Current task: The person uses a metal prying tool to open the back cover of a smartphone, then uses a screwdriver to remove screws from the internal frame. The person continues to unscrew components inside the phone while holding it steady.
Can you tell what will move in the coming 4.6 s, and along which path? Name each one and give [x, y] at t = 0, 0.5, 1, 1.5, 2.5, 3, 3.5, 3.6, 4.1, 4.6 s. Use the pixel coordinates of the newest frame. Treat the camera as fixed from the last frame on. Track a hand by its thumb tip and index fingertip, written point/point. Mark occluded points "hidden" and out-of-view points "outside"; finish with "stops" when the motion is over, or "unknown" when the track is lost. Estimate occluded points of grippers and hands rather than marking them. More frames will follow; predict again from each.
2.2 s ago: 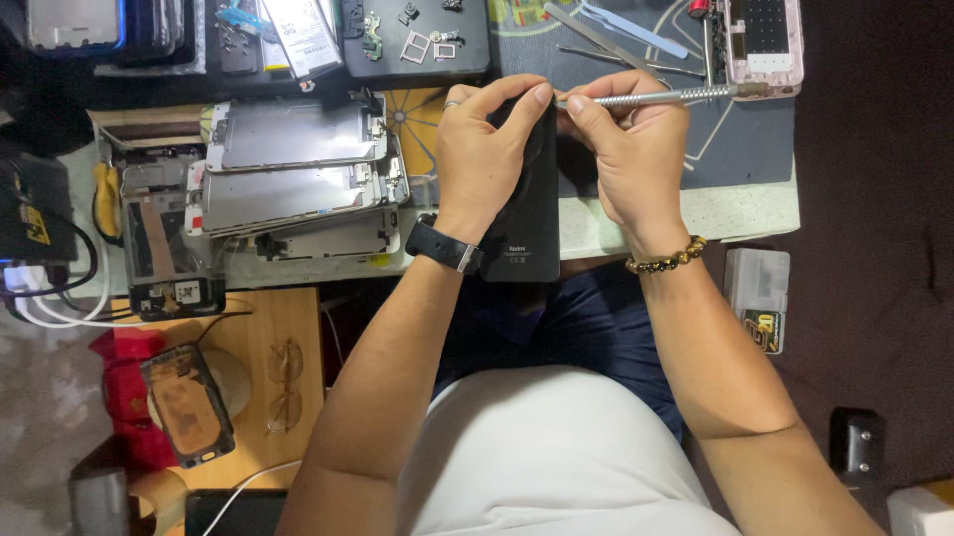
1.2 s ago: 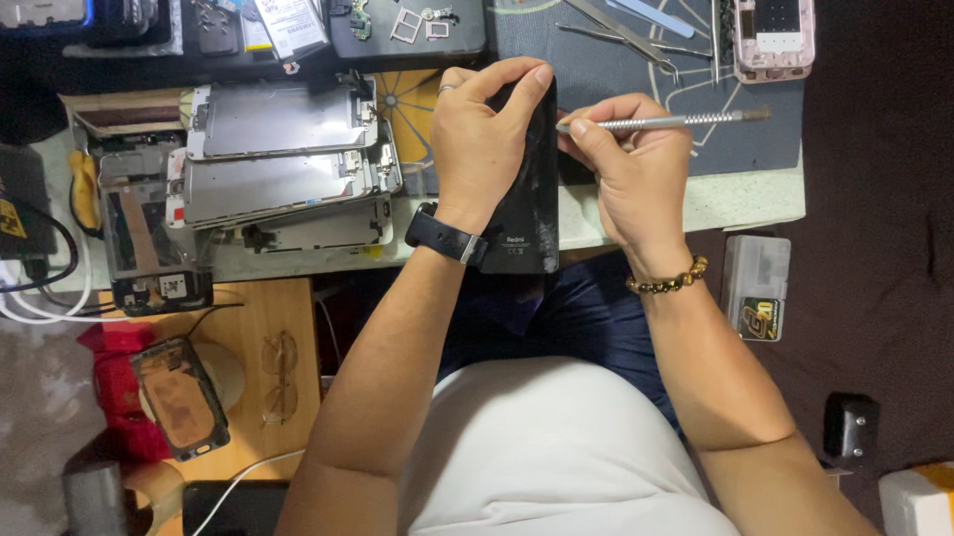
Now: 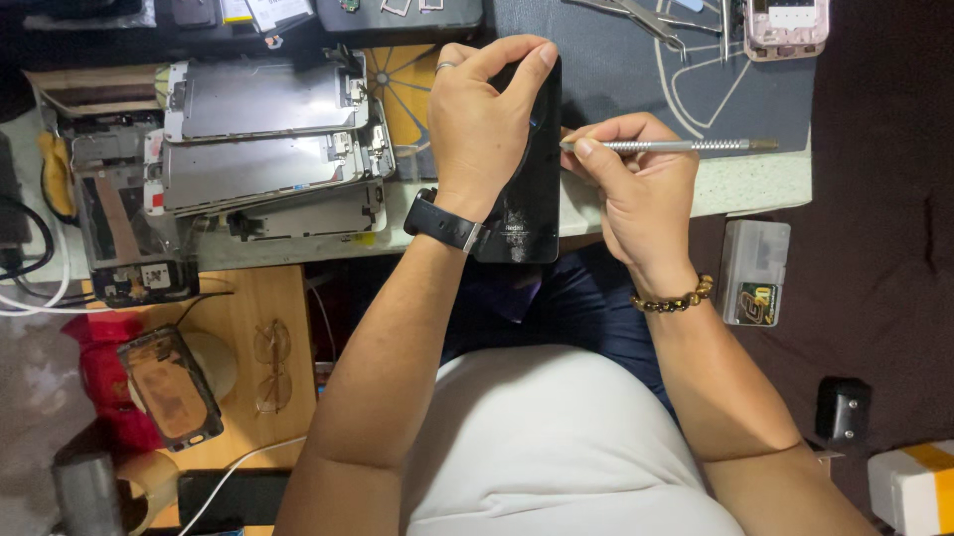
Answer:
black Redmi smartphone: [522, 161] [523, 159] [526, 155] [524, 149] [543, 94] [543, 97] stops
black phone back cover: [522, 161] [523, 159] [526, 155] [524, 149] [543, 97] stops
silver metal prying knife: [668, 146] [667, 168] [668, 199] [664, 227] [781, 129] [788, 97] [714, 49] [722, 50] [750, 49] [780, 82]
left hand: [549, 50]/[540, 42] [549, 53]/[539, 46] [551, 49]/[540, 44] [550, 42]/[538, 36] [447, 11]/[449, 25] [589, 127]/[555, 69] [570, 175]/[607, 81] stops
right hand: [582, 139]/[589, 137] [581, 168]/[588, 165] [581, 200]/[588, 196] [577, 233]/[584, 229] [642, 119]/[674, 117] [635, 100]/[669, 96] [631, 92]/[655, 79] [637, 93]/[660, 79] [659, 70]/[675, 72] [670, 90]/[691, 92]

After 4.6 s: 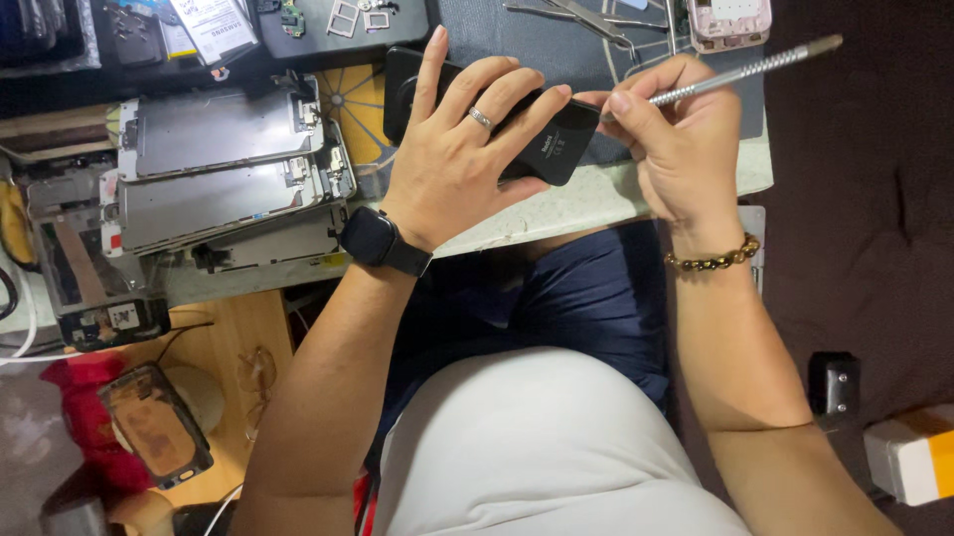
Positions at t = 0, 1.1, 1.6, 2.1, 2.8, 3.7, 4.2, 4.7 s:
black Redmi smartphone: [492, 116] [492, 114] [491, 118] [495, 115] [496, 116] [481, 48] [474, 60] [468, 64]
black phone back cover: [492, 116] [492, 114] [491, 118] [495, 115] [496, 116] [481, 48] [474, 60] [468, 64]
silver metal prying knife: [718, 80] [713, 111] [704, 133] [697, 137] [719, 141] [626, 18] [699, 25] [686, 48]
left hand: [536, 186]/[559, 95] [539, 167]/[575, 95] [542, 165]/[579, 93] [543, 166]/[582, 93] [560, 162]/[580, 68] [524, 69]/[501, 14] [509, 74]/[497, 26] [521, 50]/[500, 17]
right hand: [617, 96]/[637, 96] [614, 112]/[639, 108] [608, 128]/[632, 121] [602, 143]/[625, 136] [611, 147]/[639, 135] [569, 28]/[585, 39] [545, 28]/[562, 40] [529, 48]/[562, 50]

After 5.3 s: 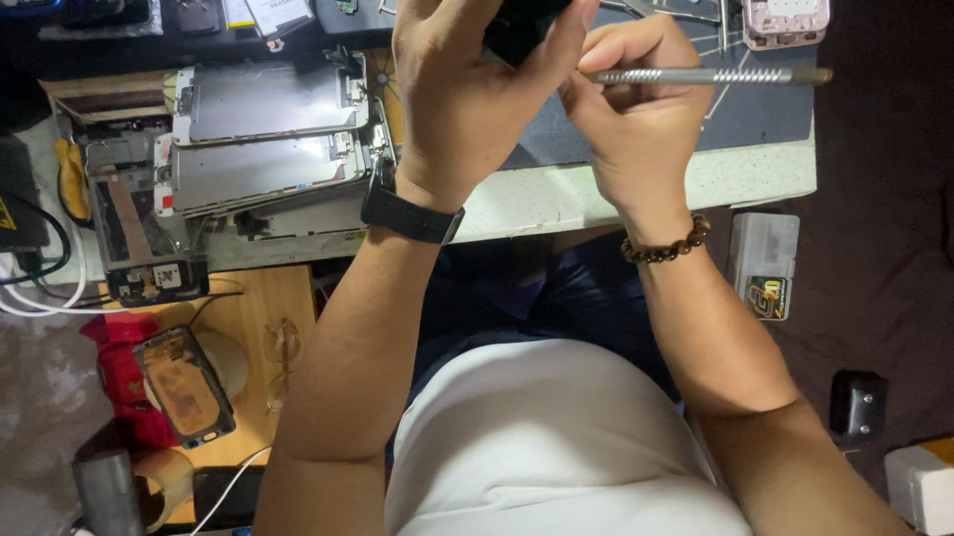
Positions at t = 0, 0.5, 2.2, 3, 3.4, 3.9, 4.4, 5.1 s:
black Redmi smartphone: [516, 30] [516, 34] [500, 29] [526, 68] [523, 72] stops
black phone back cover: [516, 30] [516, 34] [500, 29] [522, 76] [519, 80] [517, 81] stops
silver metal prying knife: [701, 76] [667, 108] [624, 127] [746, 170] [723, 175] [710, 182] stops
left hand: [593, 5]/outside [593, 6]/outside outside outside outside outside [438, 1]/outside [432, 11]/[419, 4]
right hand: [560, 74]/[596, 64] [547, 105]/[574, 97] [539, 129]/[555, 121] [632, 135]/[662, 133] [622, 142]/[654, 139] [611, 150]/[639, 148] [609, 153]/[637, 150] [607, 157]/[636, 150]

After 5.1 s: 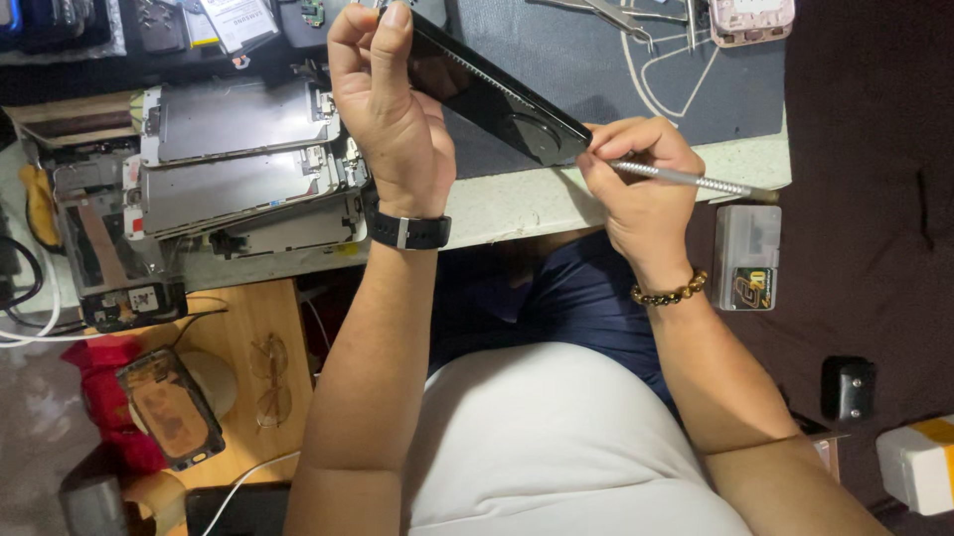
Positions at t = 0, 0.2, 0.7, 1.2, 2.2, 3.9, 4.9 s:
black Redmi smartphone: [484, 83] [484, 82] [482, 83] [480, 78] [486, 76] [495, 101] [477, 177]
black phone back cover: [480, 95] [480, 95] [478, 99] [474, 108] [487, 145] hidden hidden
silver metal prying knife: [681, 177] [680, 174] [678, 172] [673, 160] [727, 120] outside [637, 92]
left hand: [394, 27]/[381, 20] [393, 27]/[378, 19] [391, 29]/[378, 21] [387, 25]/[380, 25] [373, 68]/[392, 10] [420, 115]/[401, 57] [460, 235]/[433, 194]
right hand: [580, 161]/[606, 153] [581, 161]/[607, 153] [579, 161]/[603, 152] [577, 162]/[600, 152] [645, 88]/[640, 121] [548, 28]/[586, 46] [595, 132]/[590, 113]

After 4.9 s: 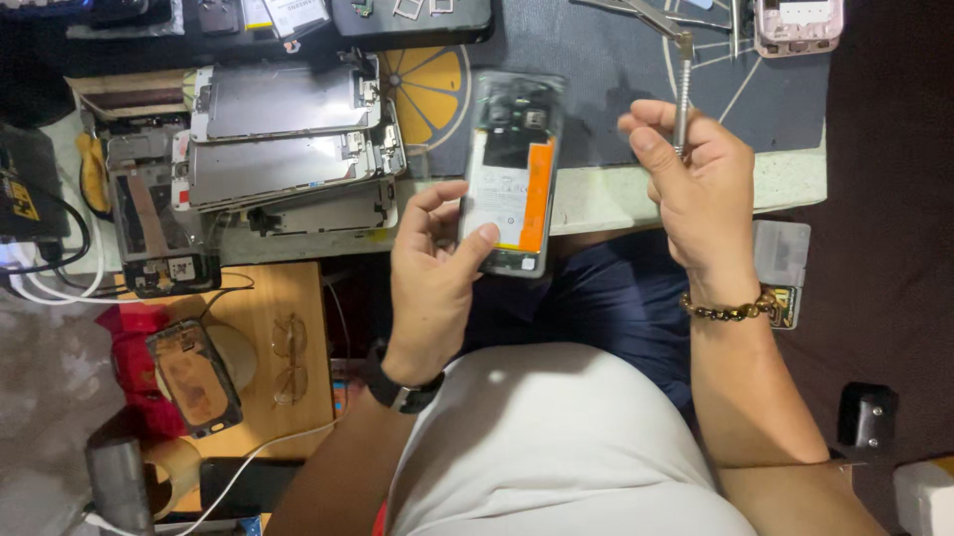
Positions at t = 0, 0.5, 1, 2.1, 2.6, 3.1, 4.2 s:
black Redmi smartphone: [513, 173] [536, 172] [534, 168] [526, 145] [526, 143] [532, 136] [532, 136]
silver metal prying knife: [683, 97] [606, 11] hidden hidden hidden hidden hidden
left hand: [490, 230]/[466, 187] [529, 244]/[535, 206] [527, 235]/[530, 204] [538, 197]/[532, 152] [538, 195]/[531, 150] [531, 152]/[509, 102] [582, 103]/[593, 104]
right hand: [635, 135]/[632, 116] [633, 33]/[632, 27] [608, 15]/[610, 22] unknown

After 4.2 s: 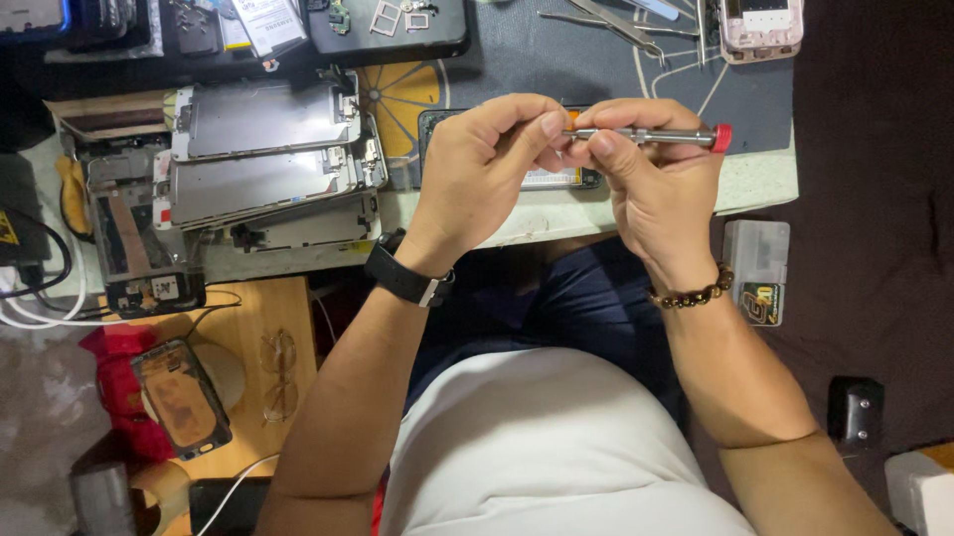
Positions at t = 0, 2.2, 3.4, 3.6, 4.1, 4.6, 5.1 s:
silver screwdriver with red cap: [648, 136] [693, 165] [693, 92] [648, 78] [520, 91] [496, 93] [494, 88]
left hand: [554, 118]/[565, 119] [592, 115]/[588, 108] [519, 207]/[516, 150] [532, 206]/[536, 154] [536, 230]/[518, 177] stops
right hand: [602, 138]/[604, 121] [636, 163]/[647, 151] [693, 114]/[736, 68] [643, 91]/[677, 45] [517, 104]/[512, 58] [497, 106]/[487, 78] [486, 110]/[526, 87]

